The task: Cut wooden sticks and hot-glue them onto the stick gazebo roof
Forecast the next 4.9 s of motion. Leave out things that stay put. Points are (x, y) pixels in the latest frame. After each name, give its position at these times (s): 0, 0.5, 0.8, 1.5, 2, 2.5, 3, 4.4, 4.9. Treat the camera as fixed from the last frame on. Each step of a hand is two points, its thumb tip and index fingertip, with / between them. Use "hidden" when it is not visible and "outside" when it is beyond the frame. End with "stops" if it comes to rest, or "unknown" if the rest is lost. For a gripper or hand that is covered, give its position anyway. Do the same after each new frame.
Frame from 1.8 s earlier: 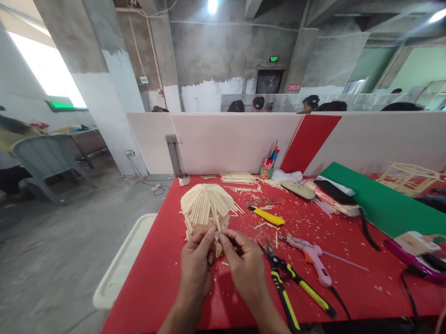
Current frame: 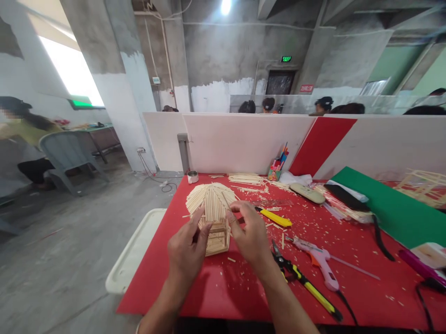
short wooden stick: (203, 210) (203, 211) (204, 209) (206, 207) (207, 230) (208, 220) stops
left hand: (208, 227)/(205, 214) (211, 224)/(211, 223) (205, 219)/(208, 213) (205, 212)/(206, 210) (212, 237)/(209, 247) (212, 223)/(210, 240) (212, 221)/(210, 233) (209, 222)/(212, 233) (207, 227)/(210, 238)
right hand: (231, 212)/(228, 211) (231, 212)/(228, 211) (231, 213)/(228, 213) (231, 212)/(228, 213) (227, 225)/(223, 220) (213, 234)/(210, 234) (217, 226)/(210, 213) (213, 222)/(205, 206) (229, 233)/(220, 212)

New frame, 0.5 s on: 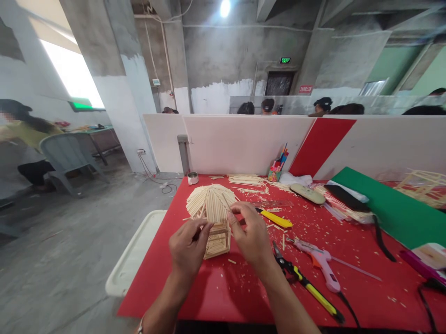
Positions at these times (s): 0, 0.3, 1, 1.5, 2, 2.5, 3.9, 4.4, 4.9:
short wooden stick: (203, 212) (204, 210) (206, 208) (207, 231) (209, 221) (207, 217) (206, 219) (206, 220) (248, 251)
left hand: (211, 225)/(211, 224) (205, 220)/(209, 214) (205, 213)/(207, 211) (212, 238)/(210, 248) (212, 224)/(210, 241) (213, 222)/(211, 234) (209, 223)/(212, 234) (208, 228)/(210, 239) (249, 263)/(251, 269)
right hand: (232, 213)/(228, 212) (231, 214)/(228, 214) (231, 212)/(228, 214) (227, 226)/(224, 221) (213, 235)/(210, 235) (217, 227)/(210, 214) (213, 223)/(205, 207) (229, 234)/(221, 213) (294, 316)/(305, 274)

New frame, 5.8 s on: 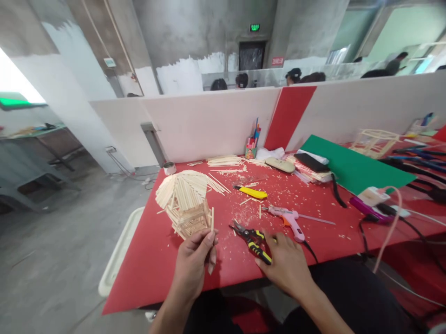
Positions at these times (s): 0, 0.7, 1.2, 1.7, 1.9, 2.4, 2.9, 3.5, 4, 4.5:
short wooden stick: (213, 221) (186, 212) (175, 207) (174, 206) (175, 205) (175, 204) (176, 204) (176, 204) (170, 213) (206, 232)
left hand: (216, 233)/(218, 233) (175, 223)/(185, 229) (176, 219)/(183, 232) (178, 218)/(183, 231) (178, 219)/(183, 230) (177, 217)/(184, 228) (178, 217)/(183, 228) (178, 217)/(184, 228) (173, 226)/(178, 241) (204, 239)/(210, 245)
right hand: (260, 254)/(263, 231) (191, 194)/(193, 201) (171, 190)/(175, 194) (169, 190)/(169, 193) (171, 190)/(170, 192) (173, 190)/(172, 191) (174, 191)/(173, 191) (175, 191)/(173, 190) (168, 203)/(174, 199) (206, 223)/(211, 224)

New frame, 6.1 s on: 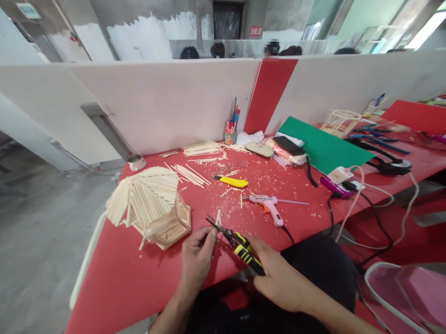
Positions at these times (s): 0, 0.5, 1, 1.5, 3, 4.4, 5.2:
short wooden stick: (217, 220) (223, 227) (219, 236) (217, 237) (211, 240) (173, 251) (125, 227)
black and yellow snips: (238, 244) (243, 252) (239, 261) (239, 259) (234, 258) (227, 229) (228, 232)
left hand: (216, 230)/(218, 240) (222, 237)/(223, 246) (220, 243)/(219, 254) (220, 242)/(218, 251) (217, 244)/(218, 243) (177, 259)/(179, 263) (129, 235)/(140, 242)
right hand: (262, 277)/(237, 241) (262, 281)/(242, 256) (263, 290)/(246, 271) (263, 290)/(244, 267) (249, 290)/(236, 248) (238, 246)/(237, 221) (146, 241)/(123, 222)

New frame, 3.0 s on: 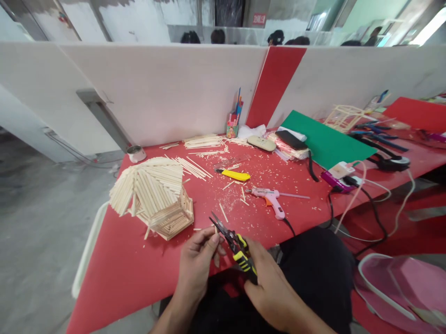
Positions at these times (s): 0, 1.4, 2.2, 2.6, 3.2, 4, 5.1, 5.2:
short wooden stick: (215, 230) (179, 240) (130, 216) (135, 211) (136, 214) (138, 217) (211, 237) (216, 238)
black and yellow snips: (237, 248) (229, 220) stops
left hand: (222, 234)/(221, 234) (184, 248)/(185, 251) (134, 223)/(145, 231) (140, 219)/(149, 229) (140, 222)/(141, 226) (142, 224)/(148, 227) (215, 250)/(217, 251) (220, 245)/(222, 246)
right hand: (252, 277)/(238, 239) (240, 237)/(239, 213) (151, 230)/(128, 211) (154, 225)/(132, 205) (154, 225)/(133, 203) (156, 223)/(134, 203) (206, 235)/(202, 249) (222, 234)/(218, 224)

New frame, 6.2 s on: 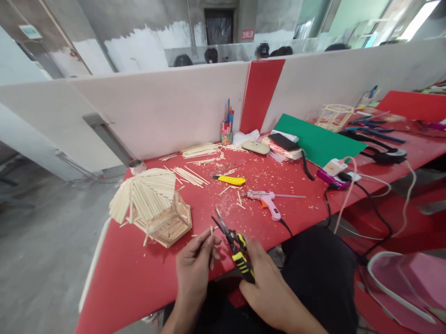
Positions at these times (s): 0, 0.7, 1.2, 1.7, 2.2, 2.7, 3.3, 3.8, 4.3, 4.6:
short wooden stick: (212, 230) (215, 240) (210, 240) (203, 236) (180, 238) (131, 232) (129, 222) (131, 222) (135, 223) (136, 222)
black and yellow snips: (236, 247) (231, 256) (227, 255) (225, 253) (221, 228) (199, 243) stops
left hand: (215, 236)/(214, 231) (218, 242)/(218, 244) (214, 242)/(211, 241) (207, 241)/(206, 243) (182, 243)/(185, 251) (133, 242)/(140, 250) (134, 225)/(141, 234) (137, 227)/(142, 235) (135, 230)/(141, 234) (138, 227)/(147, 234)
right hand: (248, 280)/(238, 237) (246, 289)/(230, 247) (239, 288)/(224, 257) (230, 277)/(222, 259) (226, 236)/(228, 215) (132, 228)/(130, 226) (144, 225)/(129, 214) (143, 223)/(130, 212) stops

